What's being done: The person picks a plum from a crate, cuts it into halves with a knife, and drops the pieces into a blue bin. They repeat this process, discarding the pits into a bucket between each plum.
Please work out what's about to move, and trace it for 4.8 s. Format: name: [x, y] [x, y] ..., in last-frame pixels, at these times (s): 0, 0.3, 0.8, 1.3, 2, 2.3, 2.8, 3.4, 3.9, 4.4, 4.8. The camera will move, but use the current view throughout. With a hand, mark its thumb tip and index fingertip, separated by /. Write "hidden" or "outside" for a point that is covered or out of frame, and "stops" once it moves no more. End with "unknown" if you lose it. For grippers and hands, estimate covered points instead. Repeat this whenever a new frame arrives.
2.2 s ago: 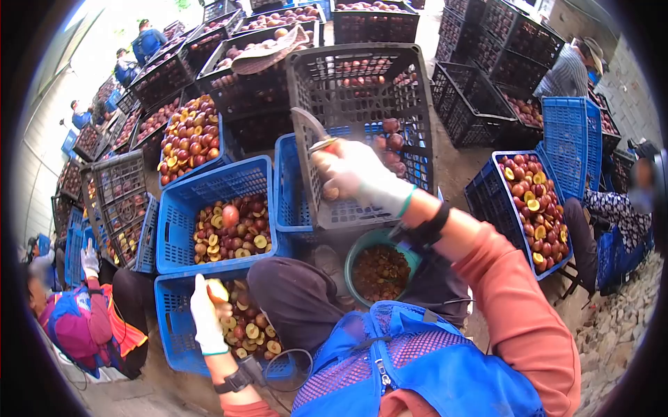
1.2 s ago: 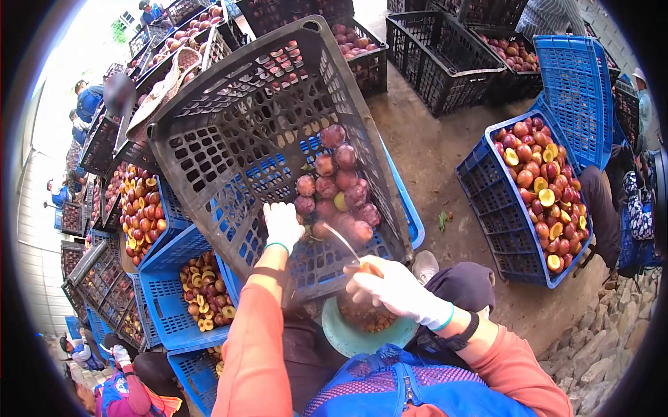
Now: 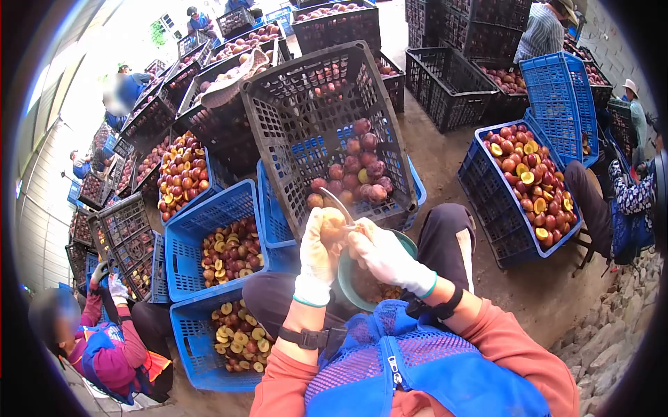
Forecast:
curved knife with red handle: [348, 219] [351, 221] [351, 233] [352, 236] [361, 235] [363, 236] [371, 238] [369, 240] [376, 235] [356, 292] [321, 285]
orange-red plum: [332, 223] [337, 227] [336, 232] [334, 229] [347, 229] [351, 225] [350, 220] [340, 214] [327, 207] [349, 264] [324, 255]
left hand: [311, 213]/[330, 215] [322, 219]/[339, 224] [311, 217]/[332, 214] [348, 231]/[344, 223] [354, 226]/[351, 221] [361, 229]/[354, 214] [358, 232]/[333, 197] [349, 223]/[334, 193] [336, 220]/[311, 190] [341, 228]/[383, 252] [337, 264]/[338, 239]
right hand: [350, 237]/[351, 239] [351, 239]/[354, 237] [357, 248]/[355, 260] [355, 253]/[364, 250] [355, 253]/[363, 246] [358, 250]/[366, 241] [362, 245]/[371, 241] [365, 250]/[378, 248] [380, 252]/[391, 246] [351, 282]/[356, 266] [317, 267]/[313, 259]

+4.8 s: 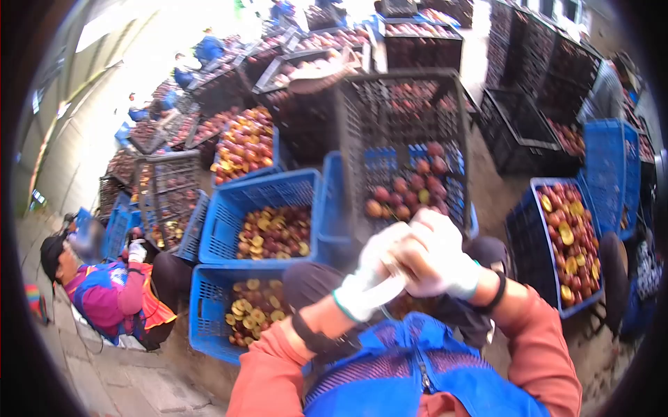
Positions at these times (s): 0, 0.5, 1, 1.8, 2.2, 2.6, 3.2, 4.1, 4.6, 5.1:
curved knife with red handle: [397, 281] [428, 161] [374, 225] [445, 219] [454, 198] [432, 207] [417, 235] [416, 251] [422, 264] [426, 264]
orange-red plum: [407, 255] [390, 223] [275, 265] hidden hidden hidden hidden hidden hidden hidden
dark red plum: hidden [402, 194] [402, 194] [393, 179] [403, 164] [437, 196] [412, 235] [406, 233] [414, 241] [417, 239]
left hand: [412, 267]/[420, 245] [353, 207]/[382, 217] [257, 242]/[281, 252] [388, 195]/[383, 187] [393, 176]/[396, 174] [402, 196]/[418, 201] [403, 228]/[405, 223] [390, 232]/[404, 223] [418, 247]/[413, 230] [422, 246]/[410, 221]
right hand: [395, 265]/[399, 256] [403, 175]/[398, 179] [374, 243]/[381, 245] [444, 232]/[435, 233] [448, 206]/[446, 210] [430, 221]/[425, 226] [414, 249]/[413, 248] [414, 265]/[424, 261] [414, 269]/[424, 268] [416, 265]/[423, 259]

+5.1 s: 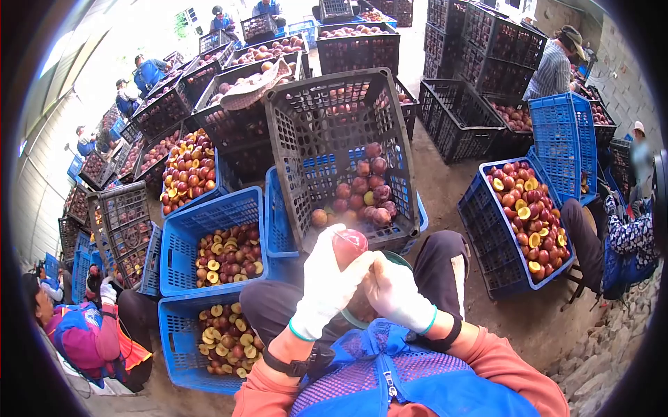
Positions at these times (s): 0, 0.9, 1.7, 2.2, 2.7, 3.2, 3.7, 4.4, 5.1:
curved knife with red handle: [371, 269] [367, 261] [393, 248] [369, 305] [354, 323] [280, 215] [309, 329] [315, 135] [264, 204]
dark red plum: [350, 248] [348, 243] [368, 263] [337, 294] [327, 308] [277, 248] [299, 292] [272, 227] [212, 269]
left hand: [362, 252]/[346, 228] [357, 245]/[330, 216] [381, 286]/[373, 231] [347, 260]/[374, 263] [351, 285]/[363, 272] [282, 224]/[292, 224] [324, 275]/[330, 260] [241, 213]/[277, 219] [188, 316]/[193, 318]
right hand: [361, 272]/[367, 265] [361, 268]/[373, 267] [379, 258]/[382, 245] [350, 295]/[348, 283] [333, 299]/[340, 290] [277, 223]/[289, 223] [309, 302]/[307, 290] [281, 152]/[283, 176] [268, 223]/[277, 218]

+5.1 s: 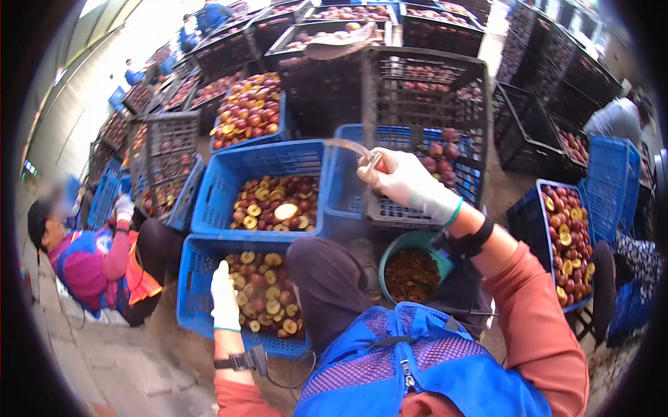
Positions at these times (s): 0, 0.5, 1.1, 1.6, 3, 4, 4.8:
curved knife with red handle: [365, 154] [461, 196] [479, 191] [466, 205] [459, 226] [447, 234] [456, 229]
red and yellow plum: hidden [389, 179] [399, 180] [440, 216] [413, 215] [424, 224] [432, 210]
left hand: [226, 259]/[229, 262] [397, 187]/[396, 183] [411, 187]/[406, 172] [457, 213]/[454, 191] [424, 225]/[425, 196] [448, 234]/[442, 206] [454, 225]/[451, 191]
right hand: [369, 175]/[373, 172] [465, 209]/[458, 213] [483, 199]/[472, 201] [465, 234]/[460, 231] [458, 241]/[452, 245] [448, 251]/[452, 253] [455, 243]/[455, 230]

